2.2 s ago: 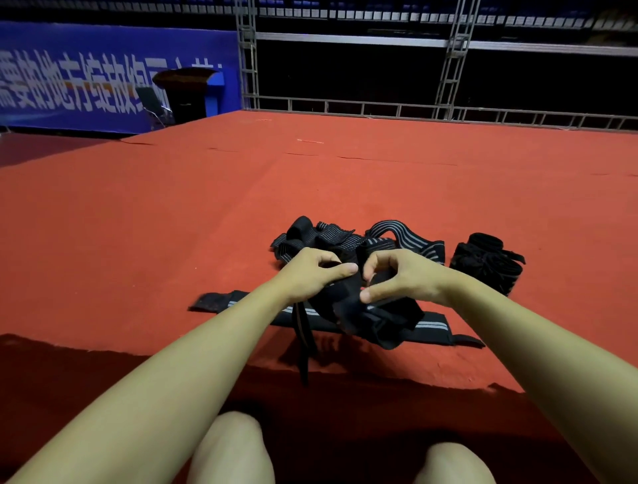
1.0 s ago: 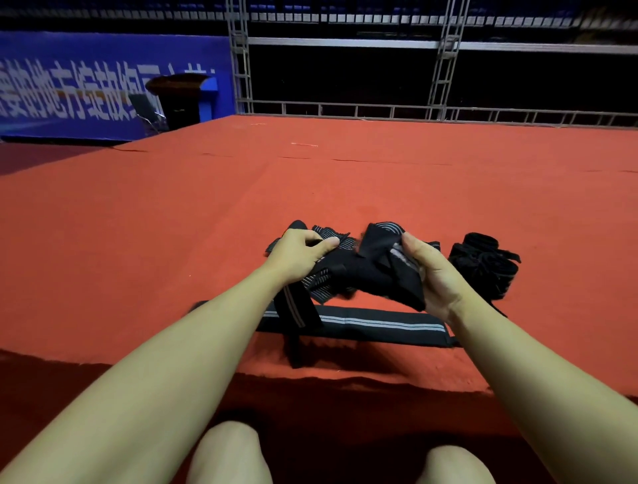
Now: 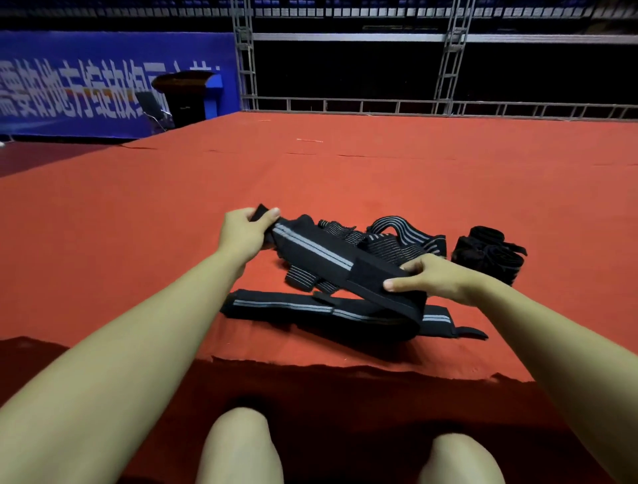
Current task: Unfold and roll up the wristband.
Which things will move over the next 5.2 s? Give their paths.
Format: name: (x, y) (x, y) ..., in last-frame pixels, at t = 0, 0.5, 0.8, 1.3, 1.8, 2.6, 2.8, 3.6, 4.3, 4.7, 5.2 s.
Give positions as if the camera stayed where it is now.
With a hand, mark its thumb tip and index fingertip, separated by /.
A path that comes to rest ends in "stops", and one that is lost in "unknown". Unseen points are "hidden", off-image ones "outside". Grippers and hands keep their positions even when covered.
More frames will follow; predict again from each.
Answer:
black wrist wrap with grey double stripe: (374, 277) (330, 298) (322, 314) (320, 314) (320, 309) (318, 308) (318, 307) (317, 309) (333, 243) (348, 268) (350, 268)
left hand: (276, 209)/(271, 227) (221, 264)/(216, 281) (218, 283)/(210, 300) (248, 318)/(248, 289) (254, 318)/(253, 288) (244, 293)/(252, 285) (244, 292)/(251, 283) (236, 292)/(227, 292) (277, 271)/(280, 292) (353, 310)/(351, 321) (337, 295)/(327, 325)
right hand: (383, 286)/(388, 291) (421, 299)/(440, 307) (407, 309)/(428, 310) (393, 334)/(394, 308) (394, 331)/(394, 300) (384, 324)/(392, 301) (392, 313)/(390, 297) (387, 318)/(398, 292) (388, 176)/(395, 183) (360, 295)/(360, 295) (363, 320)/(356, 318)

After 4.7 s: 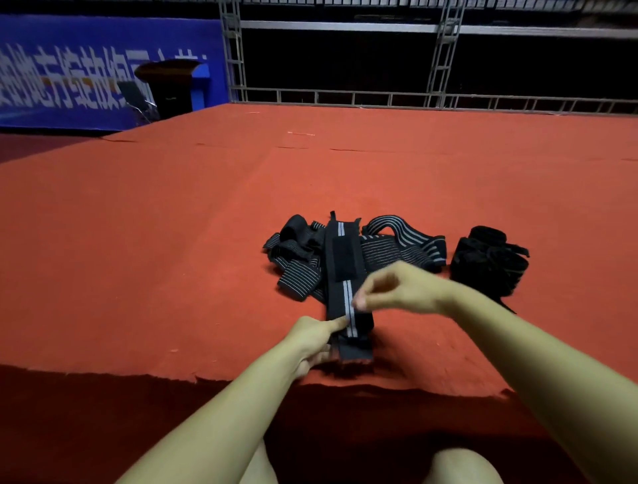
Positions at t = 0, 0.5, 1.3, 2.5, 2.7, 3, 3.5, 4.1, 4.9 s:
black wrist wrap with grey double stripe: (345, 274) (348, 275) (347, 275) (345, 282) (346, 283) (348, 289) (348, 294) (346, 291) (348, 304)
left hand: (351, 321)/(349, 332) (334, 305)/(323, 337) (351, 329)/(350, 318) (353, 327)/(348, 321) (352, 323)/(347, 323) (351, 326)/(345, 316) (355, 346)/(351, 314) (351, 329)/(347, 308) (346, 325)/(347, 316)
right hand: (359, 307)/(359, 306) (363, 332)/(355, 331) (361, 323)/(351, 317) (358, 327)/(354, 322) (362, 325)/(360, 316) (361, 323)/(363, 322) (363, 316)/(358, 317) (357, 336)/(353, 310) (359, 323)/(360, 327)

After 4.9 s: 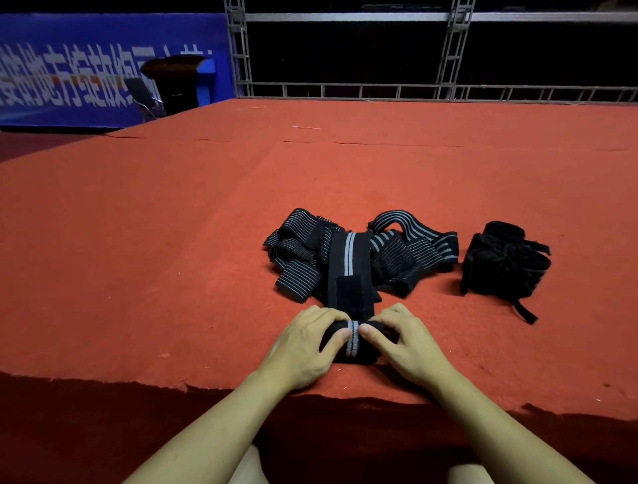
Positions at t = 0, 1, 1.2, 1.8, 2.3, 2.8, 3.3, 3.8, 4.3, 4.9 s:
black wrist wrap with grey double stripe: (350, 307) (348, 302) (346, 303) (347, 311) (348, 319) (347, 316) (347, 313) (347, 316) (350, 319) (351, 323)
left hand: (347, 330)/(349, 320) (357, 341)/(348, 311) (352, 331)/(343, 307) (350, 321)/(342, 324) (351, 331)/(347, 310) (358, 352)/(349, 307) (355, 333)/(343, 313) (350, 325)/(341, 319) (348, 324)/(347, 301) (358, 353)/(353, 300)
right hand: (361, 328)/(363, 332) (358, 334)/(361, 316) (360, 333)/(357, 307) (357, 335)/(359, 323) (357, 321)/(357, 332) (364, 320)/(358, 306) (352, 338)/(354, 305) (353, 337)/(359, 320) (361, 321)/(366, 328) (366, 319)/(368, 301)

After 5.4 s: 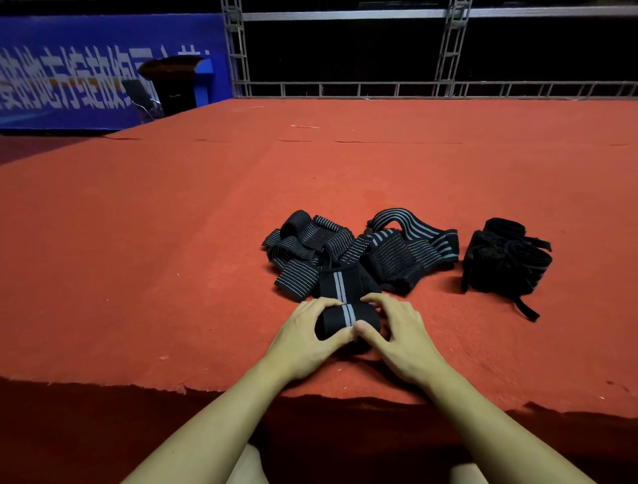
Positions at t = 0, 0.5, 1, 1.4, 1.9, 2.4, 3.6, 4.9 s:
black wrist wrap with grey double stripe: (348, 316) (348, 330) (351, 326) (374, 312) (398, 290) (432, 270) (573, 276) (578, 275)
left hand: (354, 331)/(343, 306) (337, 305)/(337, 314) (347, 290)/(332, 303) (354, 286)/(354, 281) (374, 261)/(382, 277) (401, 244)/(416, 264) (407, 296)/(387, 289) (368, 303)/(362, 298)
right hand: (356, 324)/(359, 301) (344, 354)/(355, 300) (348, 353)/(348, 299) (361, 321)/(370, 288) (408, 270)/(393, 277) (431, 254)/(435, 254) (556, 239)/(570, 254) (358, 262)/(371, 275)

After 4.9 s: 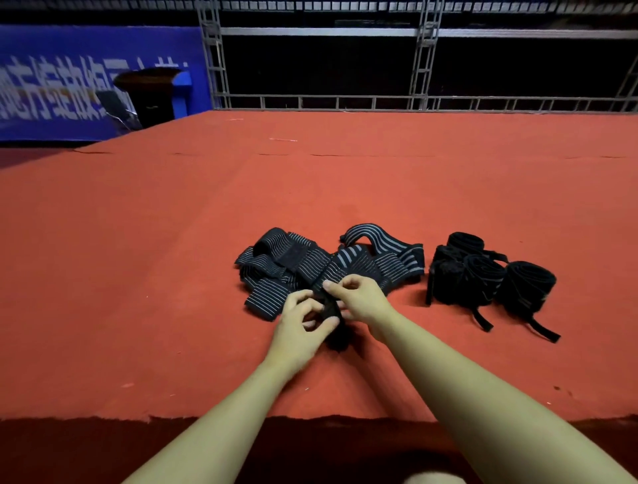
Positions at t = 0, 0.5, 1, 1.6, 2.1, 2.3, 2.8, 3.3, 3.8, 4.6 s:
black pinstriped wristband: hidden hidden (291, 265) (275, 248) (274, 246) (288, 230) (278, 158) (317, 240) (288, 365) (303, 366)
black pinstriped wristband with velcro strip: (337, 311) (311, 310) (304, 313) (299, 295) (299, 295) (299, 295) (299, 295) (299, 295) (299, 295) (292, 294)
left hand: (335, 320)/(328, 316) (315, 273)/(307, 267) (302, 271)/(296, 253) (272, 258)/(269, 243) (260, 231)/(269, 254) (234, 211)/(248, 229) (266, 140)/(280, 154) (270, 212)/(272, 222) (199, 334)/(192, 349) (265, 330)/(254, 322)
right hand: (324, 280)/(337, 293) (317, 280)/(323, 290) (336, 255)/(322, 261) (325, 250)/(307, 282) (303, 249)/(303, 259) (362, 221)/(360, 228) (283, 189)/(283, 179) (304, 241)/(300, 248) (352, 346)/(387, 346) (290, 319)/(298, 296)

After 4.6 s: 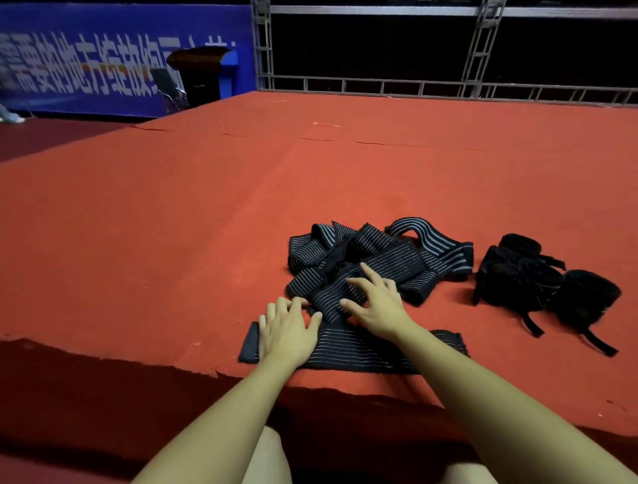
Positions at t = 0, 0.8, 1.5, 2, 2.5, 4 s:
black pinstriped wristband with velcro strip: (364, 279) (358, 253) (361, 189) (369, 215) (356, 206) (390, 197)
left hand: (316, 309)/(305, 300) (315, 301)/(309, 298) (355, 198)/(359, 204) (326, 214)/(330, 216) (295, 206)/(293, 215) (370, 201)/(370, 198)
right hand: (340, 302)/(346, 281) (378, 245)/(372, 257) (373, 193)/(355, 207) (401, 236)/(413, 244) (410, 260)/(418, 265) (402, 169)/(362, 207)

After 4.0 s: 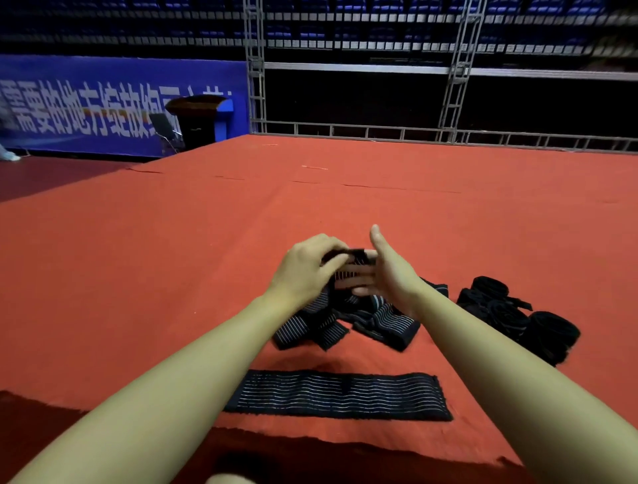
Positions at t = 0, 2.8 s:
black pinstriped wristband with velcro strip: (349, 267) (340, 387)
left hand: (344, 255)/(345, 251) (248, 368)/(238, 375)
right hand: (371, 227)/(339, 258) (423, 383)/(444, 395)

